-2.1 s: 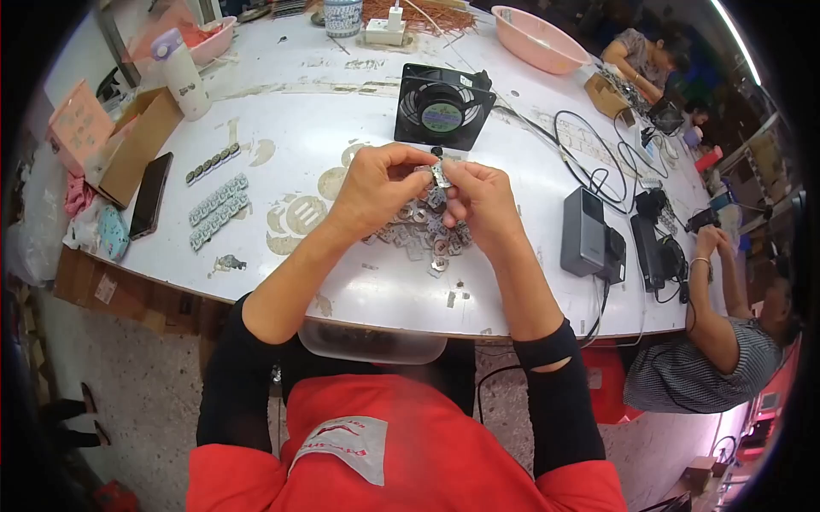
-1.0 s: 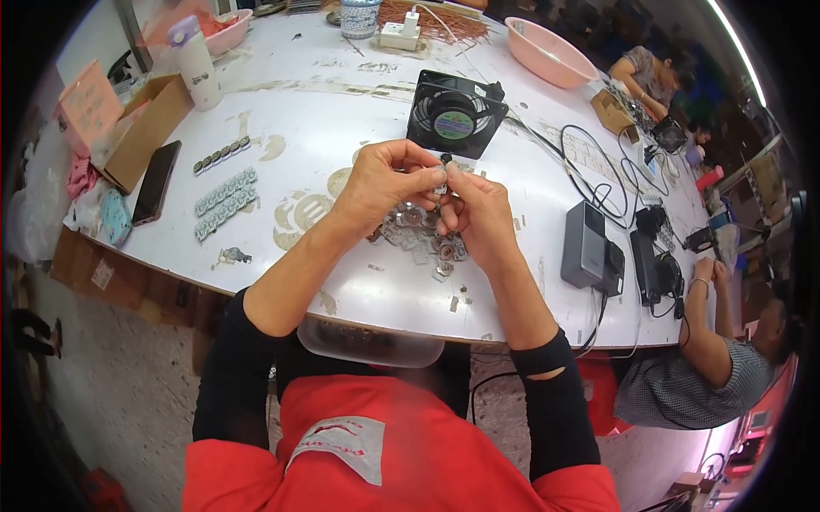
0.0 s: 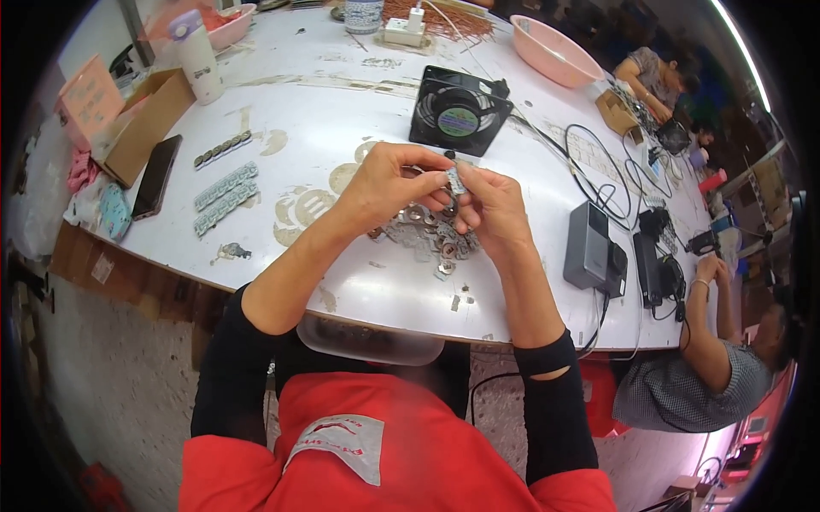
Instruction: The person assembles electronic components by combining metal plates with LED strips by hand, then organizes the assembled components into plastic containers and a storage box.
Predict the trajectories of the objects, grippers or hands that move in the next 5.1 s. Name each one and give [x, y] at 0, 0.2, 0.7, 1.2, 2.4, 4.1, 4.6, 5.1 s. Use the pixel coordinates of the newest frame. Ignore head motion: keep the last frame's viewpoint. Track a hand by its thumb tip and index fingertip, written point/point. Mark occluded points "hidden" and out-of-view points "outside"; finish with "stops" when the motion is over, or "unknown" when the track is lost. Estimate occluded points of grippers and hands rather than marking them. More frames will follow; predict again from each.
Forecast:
LED board strip with round metal cells: [223, 148] [223, 148] [223, 148] [223, 148] [388, 100] [448, 177] [439, 194] [457, 185]
left hand: [442, 178]/[448, 167] [454, 176]/[457, 171] [452, 167]/[449, 162] [403, 135]/[394, 125] [402, 97]/[398, 100] [444, 169]/[419, 160] [453, 181]/[444, 200] [448, 190]/[445, 176]
right hand: [463, 163]/[452, 183] [470, 166]/[456, 183] [470, 155]/[458, 167] [482, 149]/[468, 156] [468, 147]/[455, 157] [478, 165]/[467, 176] [475, 170]/[465, 180] [466, 173]/[464, 188]

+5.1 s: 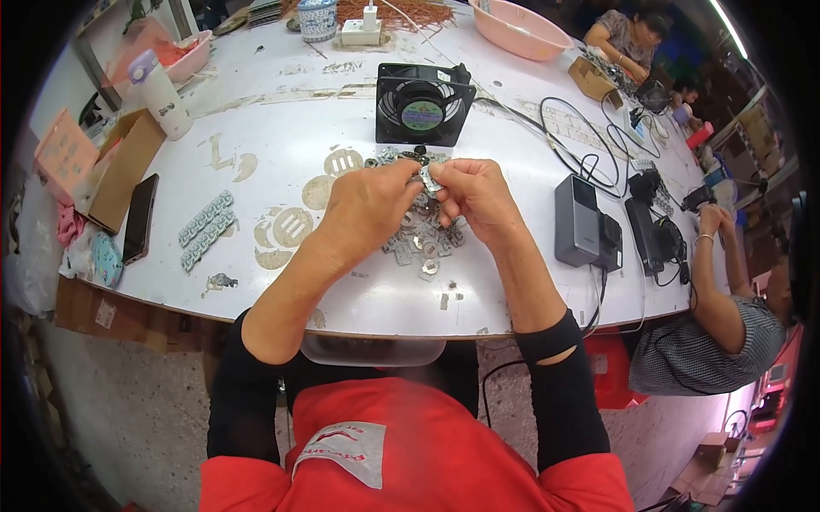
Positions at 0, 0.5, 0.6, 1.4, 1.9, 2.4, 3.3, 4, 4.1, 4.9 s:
LED board strip with round metal cells: [420, 182] [425, 180] [423, 179] [399, 174] [400, 180] [403, 195] [409, 178] [413, 177] [413, 178] [399, 186]
left hand: [417, 186]/[412, 173] [415, 181]/[418, 168] [415, 180]/[418, 166] [404, 175]/[398, 159] [414, 180]/[414, 167] [414, 191]/[409, 178] [413, 183]/[409, 171] [416, 177]/[415, 165] [416, 177]/[415, 165] [415, 184]/[417, 177]

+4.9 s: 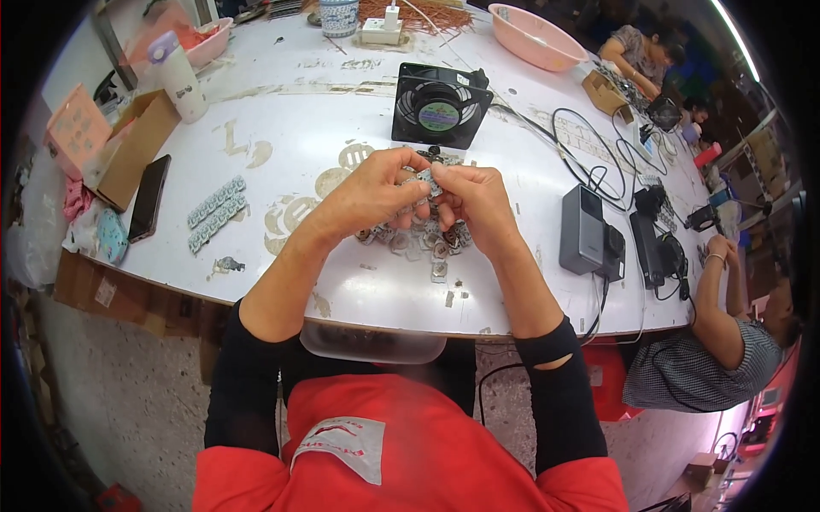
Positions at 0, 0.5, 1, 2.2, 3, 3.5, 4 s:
LED board strip with round metal cells: [418, 180] [420, 174] [431, 171] [421, 171] [431, 171] stops
left hand: [430, 182]/[432, 176] [432, 181]/[422, 179] [426, 176]/[422, 163] [425, 175]/[422, 154] [432, 174]/[426, 160] stops
right hand: [439, 164]/[433, 187] [452, 150]/[444, 174] [444, 155]/[436, 180] [450, 152]/[440, 165] [448, 152]/[440, 174] [446, 154]/[440, 181] [445, 154]/[438, 174]

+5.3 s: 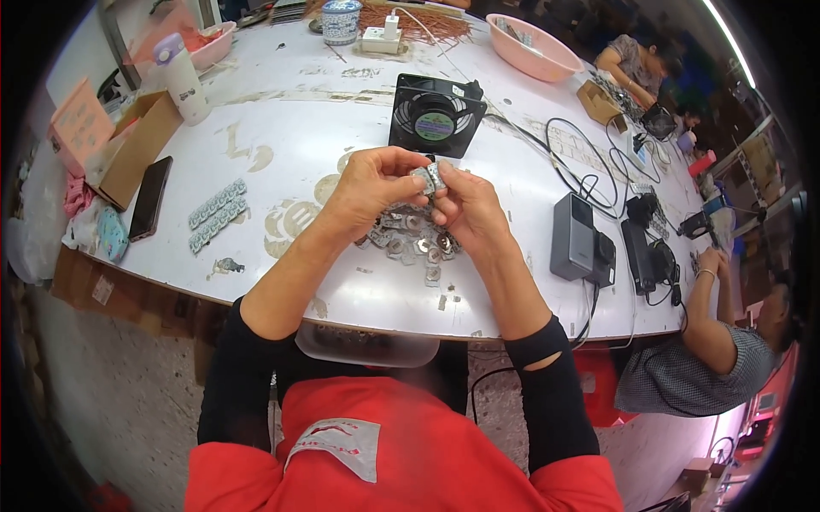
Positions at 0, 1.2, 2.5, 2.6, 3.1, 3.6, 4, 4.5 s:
LED board strip with round metal cells: [429, 179] [461, 173] [447, 176] [448, 175] [438, 174] [426, 180] [434, 185] [446, 179]
left hand: [426, 180]/[428, 164] [447, 180]/[445, 168] [443, 174]/[440, 162] [443, 174]/[440, 162] [440, 175]/[432, 165] [419, 178]/[421, 164] [423, 184]/[428, 172] [435, 175]/[438, 166]
right hand: [448, 158]/[439, 180] [468, 158]/[459, 161] [463, 151]/[454, 165] [463, 151]/[455, 168] [451, 153]/[441, 173] [437, 161]/[431, 177] [443, 165]/[437, 189] [457, 161]/[447, 178]

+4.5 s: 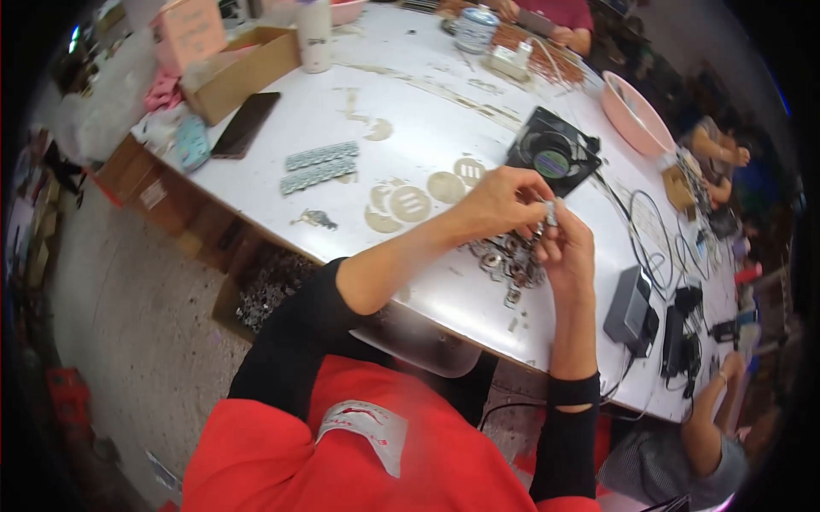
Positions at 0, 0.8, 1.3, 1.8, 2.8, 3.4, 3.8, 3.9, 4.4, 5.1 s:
pale grey LED board strip: [318, 177] [318, 177] [316, 171] [419, 178] [544, 205] [527, 208] stops
left hand: [542, 207]/[545, 200] [550, 196]/[549, 191] [349, 173]/[342, 165] [422, 187]/[423, 162] [540, 218]/[553, 191] [538, 216]/[528, 211] [524, 212]/[527, 194] [524, 213]/[529, 195] [524, 213]/[525, 195] [525, 211]/[522, 203]
right hand: [562, 201]/[548, 213] [571, 192]/[552, 201] [566, 194]/[548, 204] [548, 198]/[530, 208] [560, 196]/[540, 210] [554, 194]/[542, 213] [548, 196]/[534, 216] [548, 197]/[534, 218] [541, 199]/[531, 218] [538, 201]/[526, 218]

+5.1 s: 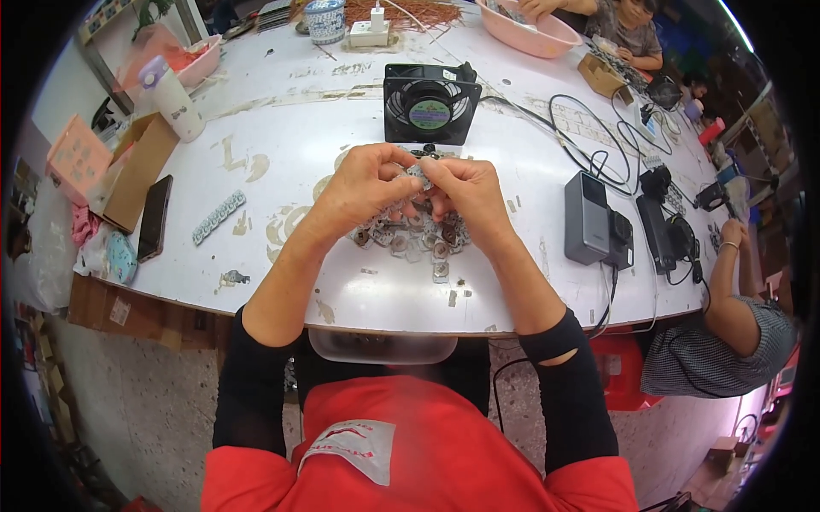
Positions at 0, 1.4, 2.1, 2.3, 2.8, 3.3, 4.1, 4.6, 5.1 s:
left hand: [417, 178]/[414, 170] [416, 176]/[420, 162] [410, 171]/[415, 154] [414, 173]/[421, 160] [417, 173]/[412, 174] [417, 175]/[410, 161] [420, 176]/[415, 150] [414, 171]/[411, 153] [419, 175]/[410, 166]
right hand: [425, 161]/[422, 184] [439, 160]/[438, 176] [444, 149]/[439, 156] [434, 157]/[429, 173] [427, 154]/[425, 179] [436, 150]/[434, 176] [435, 153]/[432, 177] [435, 153]/[431, 172] [428, 156]/[425, 178]

